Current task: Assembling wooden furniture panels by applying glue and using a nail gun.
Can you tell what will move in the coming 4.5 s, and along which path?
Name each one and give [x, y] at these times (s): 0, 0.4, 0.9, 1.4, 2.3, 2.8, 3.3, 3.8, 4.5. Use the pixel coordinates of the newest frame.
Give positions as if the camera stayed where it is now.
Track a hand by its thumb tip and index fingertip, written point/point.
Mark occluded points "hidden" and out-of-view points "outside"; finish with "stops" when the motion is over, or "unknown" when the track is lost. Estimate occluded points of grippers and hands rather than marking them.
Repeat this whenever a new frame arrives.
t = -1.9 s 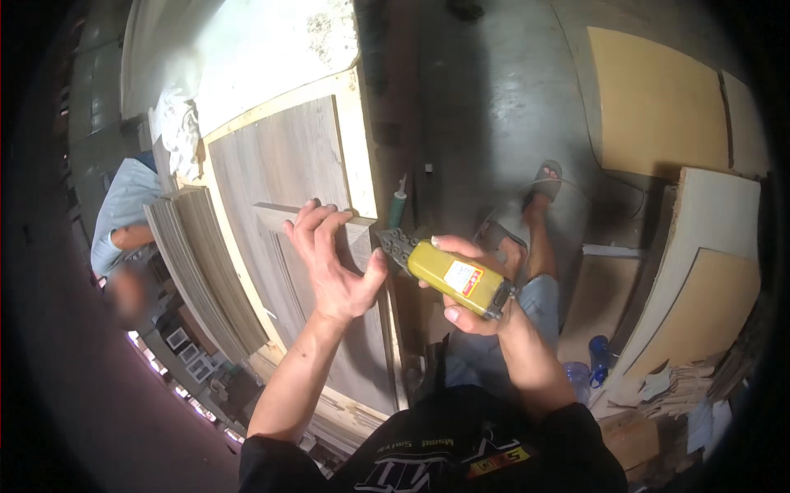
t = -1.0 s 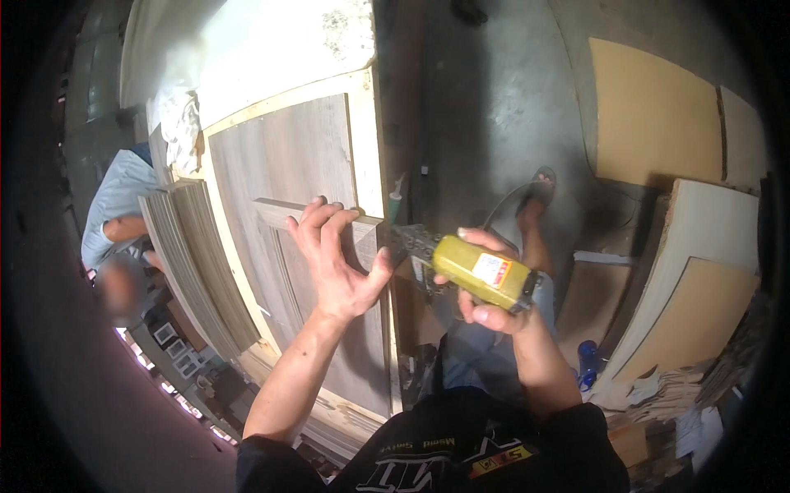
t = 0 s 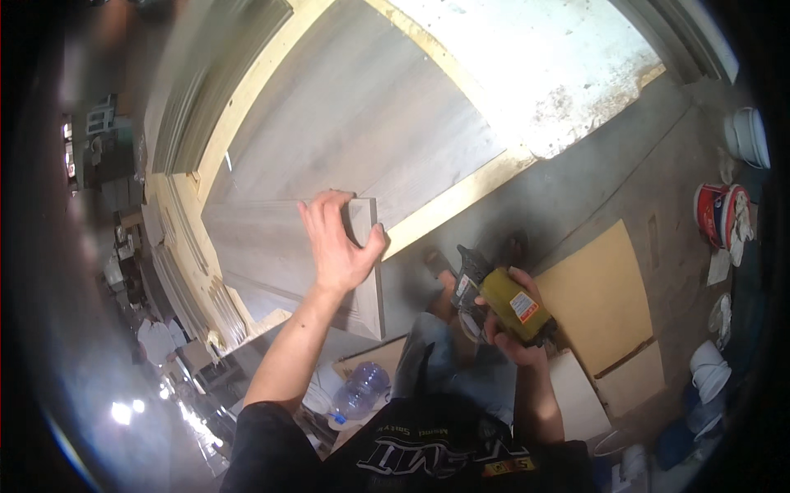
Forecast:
yellow pneumatic nail gun: [506, 302] [462, 304] [429, 298] [429, 299] [488, 56] [499, 39] stops
gray framed wooden door panel: [284, 253] [286, 256] [292, 252] [288, 252] [279, 244] [296, 242] [309, 219] [320, 192] [377, 175]
left hand: [374, 229]/[349, 195] [374, 270]/[355, 235] [381, 274]/[355, 238] [377, 274]/[358, 239] [349, 287]/[326, 268] [321, 294]/[315, 289] [280, 220]/[255, 199] [272, 261]/[263, 259] [258, 325]/[251, 321]
right hand: [492, 325]/[507, 272] [452, 338]/[455, 274] [423, 328]/[424, 271] [423, 332]/[423, 272] [481, 79]/[440, 22] [373, 258]/[365, 223] [331, 325]/[335, 292] [469, 115]/[485, 86] [487, 112]/[493, 84]

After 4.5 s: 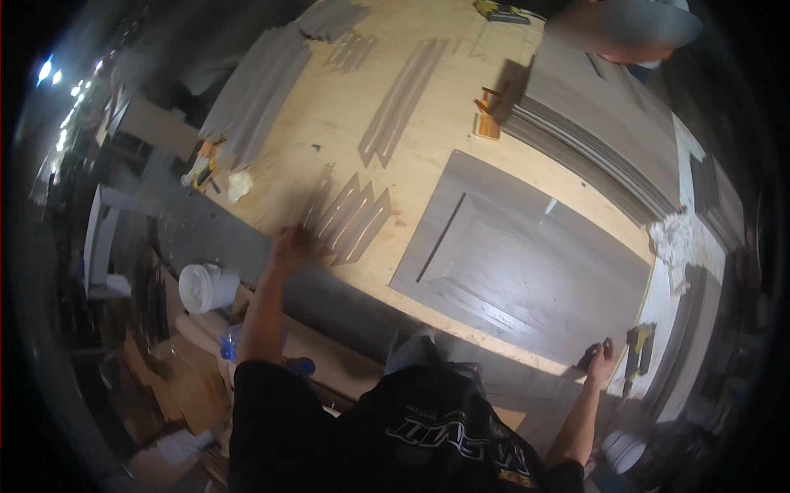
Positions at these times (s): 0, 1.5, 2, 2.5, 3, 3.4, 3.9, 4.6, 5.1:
gray framed wooden door panel: [518, 283] [542, 307] [546, 310] [556, 286] [547, 291] [532, 303] [540, 302] [555, 317] [553, 304]
short mitered gray trim strip: [315, 203] [620, 346] [610, 320] [621, 315] [615, 324] [596, 325] [592, 335] [602, 352] [601, 341]
left hand: [308, 239]/[303, 225] [555, 366]/[558, 361] [599, 290]/[602, 282] [606, 303]/[609, 293] [604, 308]/[607, 299] [596, 285]/[598, 273] [603, 290]/[602, 274] [588, 334]/[609, 319] [558, 364]/[578, 360]
right hand: [600, 347]/[610, 340] [592, 351]/[607, 344] [583, 335]/[601, 327] [590, 329]/[605, 322] [594, 350]/[603, 346] [556, 360]/[544, 366] [565, 364]/[552, 368] [584, 377]/[570, 381] [629, 348]/[642, 337]

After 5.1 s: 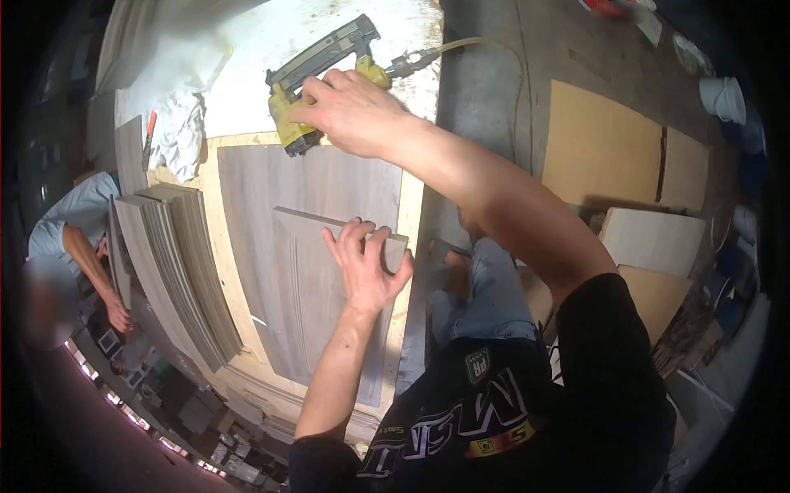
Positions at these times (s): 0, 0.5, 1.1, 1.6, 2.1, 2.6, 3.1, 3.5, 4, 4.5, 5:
yellow pneumatic nail gun: [318, 89] [480, 214] [460, 301] [460, 296] [486, 297] [507, 271] [493, 266] [462, 301] [454, 299] [454, 299] [496, 290]
gray framed wooden door panel: [331, 302] [329, 303] [323, 308] [322, 307] [329, 304] [331, 327] [333, 340] stops
short mitered gray trim strip: [333, 230] [338, 232] [366, 256] [366, 255] [361, 251] [389, 287] [402, 319] [412, 335] stops
left hand: [403, 257]/[386, 230] [399, 257]/[384, 233] [403, 270]/[389, 247] [400, 270]/[388, 246] [404, 266]/[392, 244] [437, 331]/[429, 315] [384, 284]/[356, 273] [405, 306]/[377, 291] [406, 304]/[378, 291] [403, 306]/[376, 291] [404, 296]/[377, 286]
right hand: [332, 117]/[297, 110] [452, 253]/[468, 151] [450, 325]/[447, 281] [451, 319]/[446, 272] [478, 323]/[481, 263] [505, 298]/[504, 245] [505, 298]/[482, 244] [474, 324]/[447, 283] [463, 320]/[437, 280] [465, 319]/[439, 279] [508, 319]/[483, 258]

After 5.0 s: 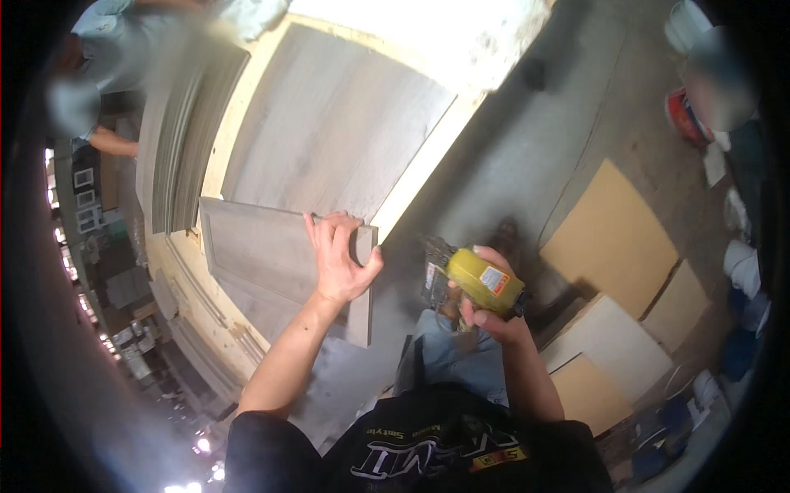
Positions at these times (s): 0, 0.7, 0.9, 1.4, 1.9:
yellow pneumatic nail gun: [478, 280] [569, 197] [556, 220] [594, 199] [461, 346]
gray framed wooden door panel: [278, 265] [288, 243] stops
left hand: [377, 247]/[358, 220] [424, 350]/[365, 319] [392, 405]/[343, 384] [344, 371]/[339, 353] [218, 282]/[216, 274]
right hand: [473, 320]/[478, 246] [663, 195]/[607, 123] [656, 197]/[595, 136] [677, 214]/[616, 112] [453, 348]/[483, 289]

